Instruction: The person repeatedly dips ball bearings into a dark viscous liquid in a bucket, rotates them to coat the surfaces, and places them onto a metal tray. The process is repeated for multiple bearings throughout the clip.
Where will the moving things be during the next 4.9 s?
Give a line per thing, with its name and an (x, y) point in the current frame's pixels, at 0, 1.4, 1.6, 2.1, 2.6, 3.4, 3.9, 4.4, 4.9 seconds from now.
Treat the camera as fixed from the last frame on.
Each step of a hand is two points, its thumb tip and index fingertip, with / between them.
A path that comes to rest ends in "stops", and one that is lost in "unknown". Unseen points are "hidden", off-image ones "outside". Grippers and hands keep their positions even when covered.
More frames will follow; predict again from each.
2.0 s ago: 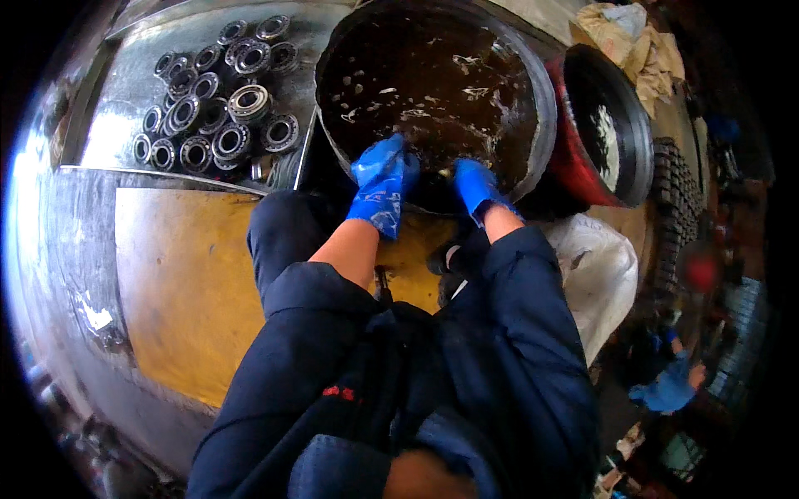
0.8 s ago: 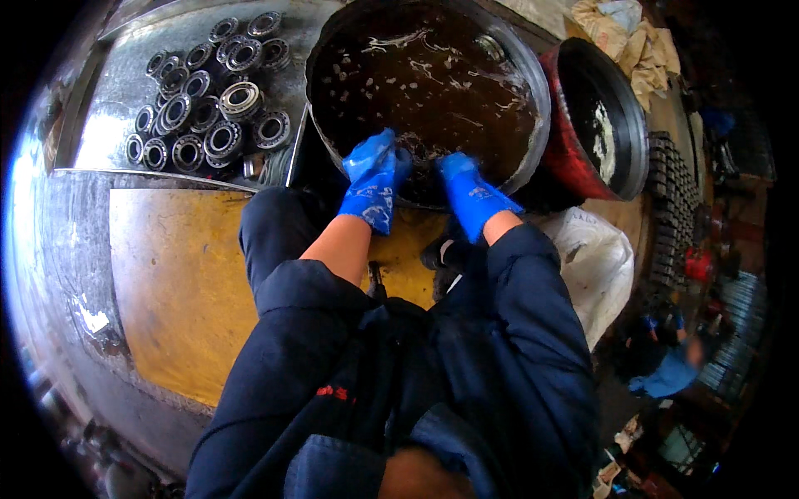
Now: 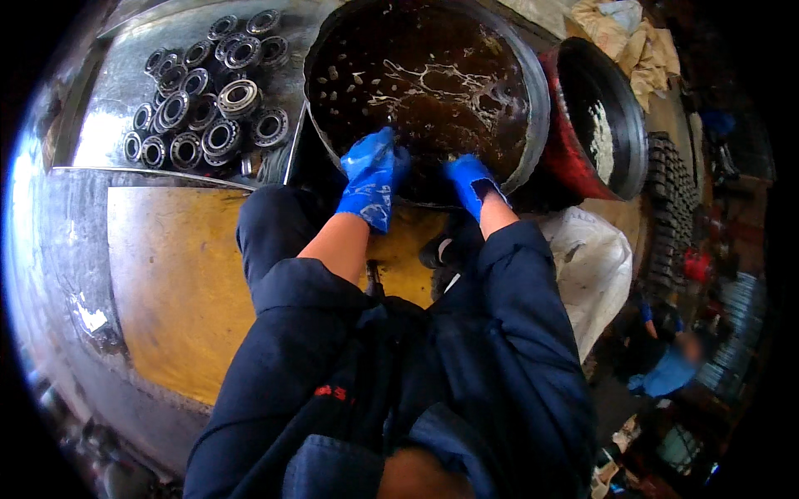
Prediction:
large steel double-row roller bearing: (439, 162) (433, 166) (434, 162) (436, 161) (455, 149) (473, 124) (477, 127) (480, 121) (443, 118)
left hand: (405, 150)/(393, 137) (397, 150)/(384, 137) (398, 149)/(386, 138) (397, 148)/(388, 137) (397, 150)/(392, 139) (393, 151)/(384, 141) (395, 151)/(383, 136) (413, 122)/(407, 119) (401, 74)/(418, 97)
right hand: (444, 160)/(451, 158) (440, 166)/(446, 161) (443, 157)/(447, 153) (434, 159)/(436, 154) (464, 147)/(476, 144) (493, 137)/(487, 131) (497, 134)/(493, 124) (497, 132)/(492, 124) (482, 140)/(470, 127)

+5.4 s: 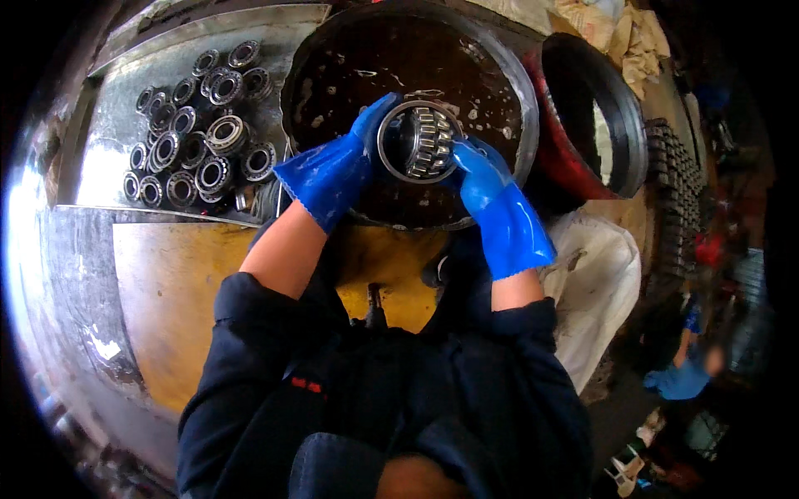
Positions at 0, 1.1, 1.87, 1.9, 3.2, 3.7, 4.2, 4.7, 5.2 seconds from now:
large steel double-row roller bearing: (419, 141) (421, 146) (431, 133) (431, 133) (221, 107) (224, 133) stops
left hand: (390, 97)/(419, 108) (412, 114)/(422, 117) (421, 124)/(414, 111) (421, 124)/(414, 110) (226, 124)/(235, 101) (293, 73)/(306, 58) (249, 64)/(269, 54) (246, 70)/(266, 59) (237, 82)/(256, 69)
right hand: (455, 139)/(439, 131) (463, 132)/(454, 131) (454, 130)/(444, 131) (454, 130)/(444, 131) (436, 147)/(428, 145) (474, 136)/(493, 132) (432, 122)/(430, 129) (348, 124)/(348, 123) (327, 139)/(326, 135)

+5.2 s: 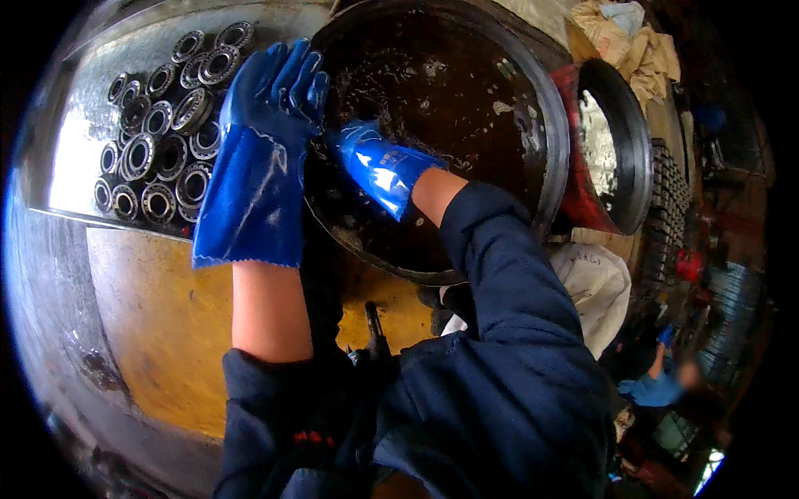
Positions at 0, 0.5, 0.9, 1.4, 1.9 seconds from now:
left hand: (223, 94)/(250, 73) (230, 88)/(255, 65) (228, 86)/(255, 59) (274, 61)/(312, 30) (299, 59)/(334, 31)
right hand: (325, 147)/(323, 140) (333, 143)/(340, 139) (344, 161)/(347, 152) (418, 209)/(421, 201) (410, 225)/(426, 207)

